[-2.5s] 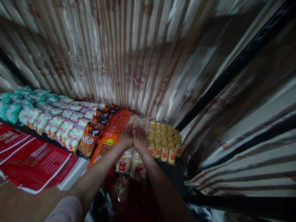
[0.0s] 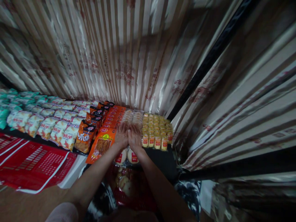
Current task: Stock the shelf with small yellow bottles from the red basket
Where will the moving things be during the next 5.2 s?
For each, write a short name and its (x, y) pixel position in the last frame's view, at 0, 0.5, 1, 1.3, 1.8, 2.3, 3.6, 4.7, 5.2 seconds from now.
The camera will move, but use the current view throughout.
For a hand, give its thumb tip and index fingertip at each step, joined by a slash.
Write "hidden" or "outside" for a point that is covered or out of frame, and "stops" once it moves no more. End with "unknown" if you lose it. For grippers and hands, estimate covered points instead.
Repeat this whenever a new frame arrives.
round white cake packet with red label: (120, 157) (120, 157) (120, 157) (120, 157) hidden hidden (120, 155) (121, 149) (120, 150)
round white cake packet with red label: (134, 157) (134, 157) (134, 157) (134, 157) (134, 157) (134, 157) (134, 154) (134, 150) (134, 151)
left hand: (129, 134)/(129, 126) (128, 130)/(127, 123) (129, 131)/(129, 123) (141, 127)/(140, 119) (154, 128)/(154, 123) (159, 128)/(159, 122) (121, 169)/(121, 155) (124, 162)/(123, 151) (123, 165)/(124, 155)
right hand: (130, 131)/(130, 126) (130, 127)/(131, 123) (130, 126)/(130, 122) (145, 124)/(147, 118) (157, 126)/(157, 123) (163, 125)/(165, 122) (134, 163)/(132, 155) (132, 154)/(131, 148) (135, 160)/(132, 155)

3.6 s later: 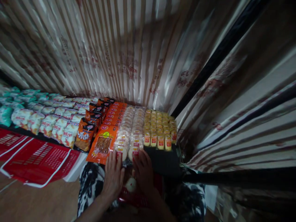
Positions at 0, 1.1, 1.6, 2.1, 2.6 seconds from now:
round white cake packet with red label: (120, 154) (121, 148) stops
left hand: (121, 168)/(121, 154) (125, 161)/(124, 150) (123, 164)/(124, 154) stops
right hand: (135, 163)/(132, 154) (133, 153)/(132, 146) (136, 159)/(133, 154) stops

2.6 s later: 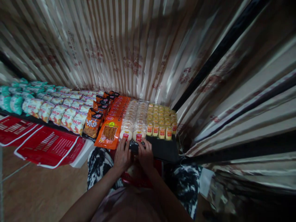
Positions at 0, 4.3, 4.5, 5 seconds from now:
left hand: (129, 150)/(129, 141) (129, 164)/(128, 159) (128, 168)/(126, 158) (130, 169)/(129, 164)
right hand: (141, 147)/(136, 141) (135, 171)/(130, 170) (137, 168)/(133, 170) (141, 166)/(137, 166)

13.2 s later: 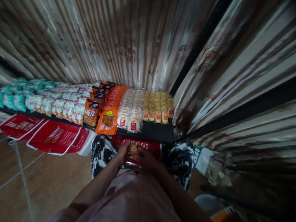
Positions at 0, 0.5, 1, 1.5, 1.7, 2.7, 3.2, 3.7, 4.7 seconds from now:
small yellow snack pack: (134, 151) (143, 142) (150, 132) (158, 116) (162, 112) hidden hidden (171, 116) (171, 116)
left hand: (132, 142)/(133, 146) (144, 146)/(142, 145) (150, 135)/(149, 130) (158, 120)/(158, 118) (162, 114)/(161, 113) unknown
right hand: (137, 156)/(135, 154) (145, 150)/(144, 148) (154, 137)/(154, 132) (165, 128)/(166, 121) (161, 125)/(164, 119) (154, 128)/(157, 122) (154, 127)/(158, 122) (158, 126)/(156, 118) unknown

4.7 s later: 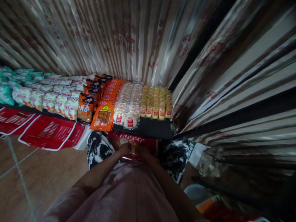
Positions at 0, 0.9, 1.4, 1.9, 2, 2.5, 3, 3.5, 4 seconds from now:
small yellow snack pack: hidden hidden (137, 149) (140, 150) (140, 149) (143, 148) (148, 135) (150, 125) (151, 120)

